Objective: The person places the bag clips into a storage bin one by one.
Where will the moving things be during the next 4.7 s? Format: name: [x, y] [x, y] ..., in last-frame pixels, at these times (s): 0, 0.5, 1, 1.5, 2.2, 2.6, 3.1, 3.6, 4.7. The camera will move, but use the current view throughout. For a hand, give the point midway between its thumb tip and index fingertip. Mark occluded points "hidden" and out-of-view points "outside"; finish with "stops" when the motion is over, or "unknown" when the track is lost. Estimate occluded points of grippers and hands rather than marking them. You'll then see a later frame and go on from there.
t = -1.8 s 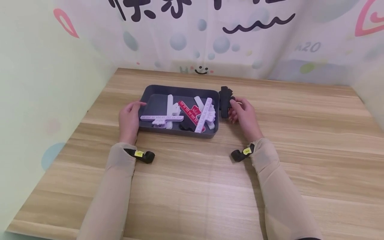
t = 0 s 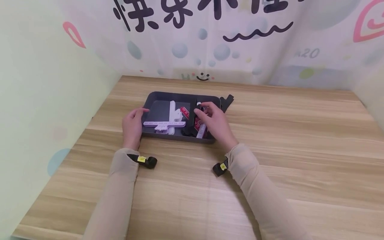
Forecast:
black bag clip: [193, 116] [193, 126] stops
right hand: [196, 108] [196, 111] [219, 103] [224, 104] [232, 105] [231, 105] [230, 106] [230, 107] [226, 109]

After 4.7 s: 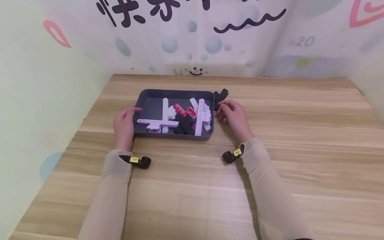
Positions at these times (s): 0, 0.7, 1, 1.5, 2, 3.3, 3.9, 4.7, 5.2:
black bag clip: [220, 98] [220, 98] [219, 99] [219, 99] [220, 101] [223, 108] [227, 109] [225, 103] [225, 105]
right hand: [220, 104] [224, 101] [223, 96] [217, 99] [218, 99] [228, 102] [231, 98] [228, 98] [224, 100]

